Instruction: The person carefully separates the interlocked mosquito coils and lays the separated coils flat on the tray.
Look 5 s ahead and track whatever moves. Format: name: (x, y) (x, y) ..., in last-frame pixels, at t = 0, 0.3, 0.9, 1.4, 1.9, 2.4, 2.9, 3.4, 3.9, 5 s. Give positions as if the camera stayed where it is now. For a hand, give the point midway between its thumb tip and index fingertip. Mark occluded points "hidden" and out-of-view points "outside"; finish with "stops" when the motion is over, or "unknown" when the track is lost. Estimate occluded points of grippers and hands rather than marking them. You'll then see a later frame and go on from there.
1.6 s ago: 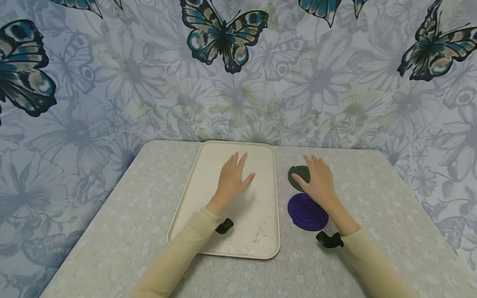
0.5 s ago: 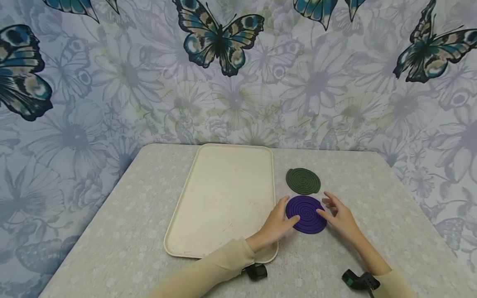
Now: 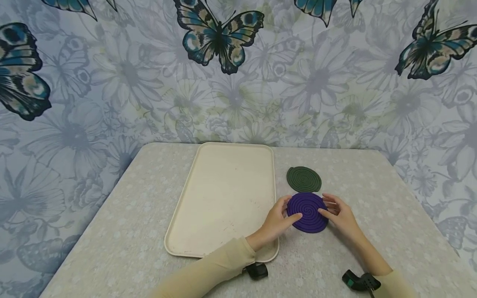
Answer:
purple mosquito coil: (307, 213) (307, 210) (298, 194) (276, 165) (263, 157) (270, 156) (273, 155) (273, 149) (274, 154) (262, 153)
purple mosquito coil: (307, 213) (307, 210) (298, 194) (276, 165) (263, 157) (270, 156) (273, 155) (273, 149) (274, 154) (267, 153)
left hand: (290, 205) (289, 202) (274, 188) (251, 157) (237, 153) (261, 163) (263, 162) (263, 159) (265, 162) (262, 160)
right hand: (314, 201) (315, 200) (310, 184) (291, 158) (280, 152) (278, 152) (277, 150) (273, 153) (275, 154) (267, 159)

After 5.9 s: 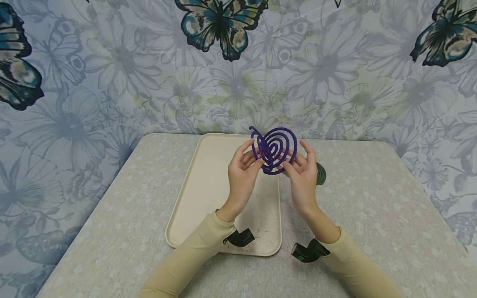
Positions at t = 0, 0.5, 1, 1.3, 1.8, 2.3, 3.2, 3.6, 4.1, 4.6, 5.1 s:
purple mosquito coil: (262, 150) (258, 152) (261, 154) (259, 152) (258, 150) (258, 151) (268, 150) (266, 148) (242, 136) (229, 142) (226, 157)
left hand: (252, 150) (250, 154) (246, 147) (243, 146) (243, 144) (243, 142) (240, 144) (237, 143) (215, 135) (207, 143) (205, 154)
right hand: (286, 150) (276, 153) (282, 150) (285, 150) (284, 148) (286, 146) (292, 144) (290, 145) (293, 144) (291, 145) (286, 149)

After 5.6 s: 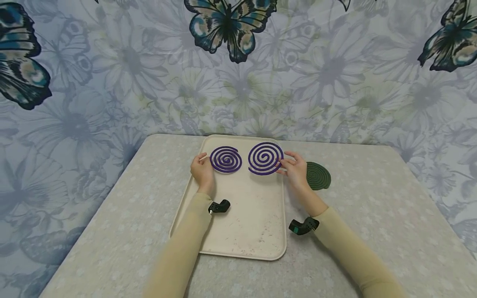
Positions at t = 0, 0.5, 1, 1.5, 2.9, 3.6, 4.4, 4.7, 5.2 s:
green mosquito coil: (317, 175) (317, 175) (317, 175) (317, 175) (314, 171) (298, 157) (294, 166) (295, 167) (315, 172)
green mosquito coil: (317, 175) (317, 175) (317, 175) (317, 175) (314, 171) (298, 157) (294, 166) (295, 167) (319, 171)
left hand: (202, 157) (200, 156) (205, 154) (247, 158) (295, 167) (272, 160) (271, 171) (270, 168) (274, 172)
right hand: (277, 156) (271, 157) (275, 159) (298, 160) (316, 164) (293, 152) (291, 151) (285, 156) (284, 159)

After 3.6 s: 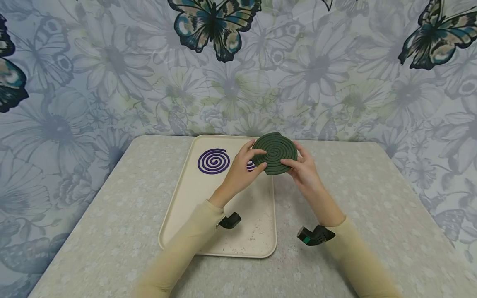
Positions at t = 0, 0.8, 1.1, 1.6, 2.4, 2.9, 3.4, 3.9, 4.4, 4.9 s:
green mosquito coil: (275, 153) (267, 161) (264, 160) (264, 158) (252, 158) (248, 156) (247, 157) (247, 157) (245, 160) (236, 159)
green mosquito coil: (275, 153) (267, 161) (264, 160) (268, 157) (272, 159) (275, 157) (274, 157) (277, 157) (279, 161) (292, 160)
left hand: (260, 159) (259, 169) (258, 167) (261, 170) (237, 158) (228, 152) (223, 150) (224, 148) (223, 146) (215, 143)
right hand: (281, 150) (278, 149) (272, 154) (271, 157) (282, 153) (285, 152) (278, 154) (281, 153) (284, 151) (294, 147)

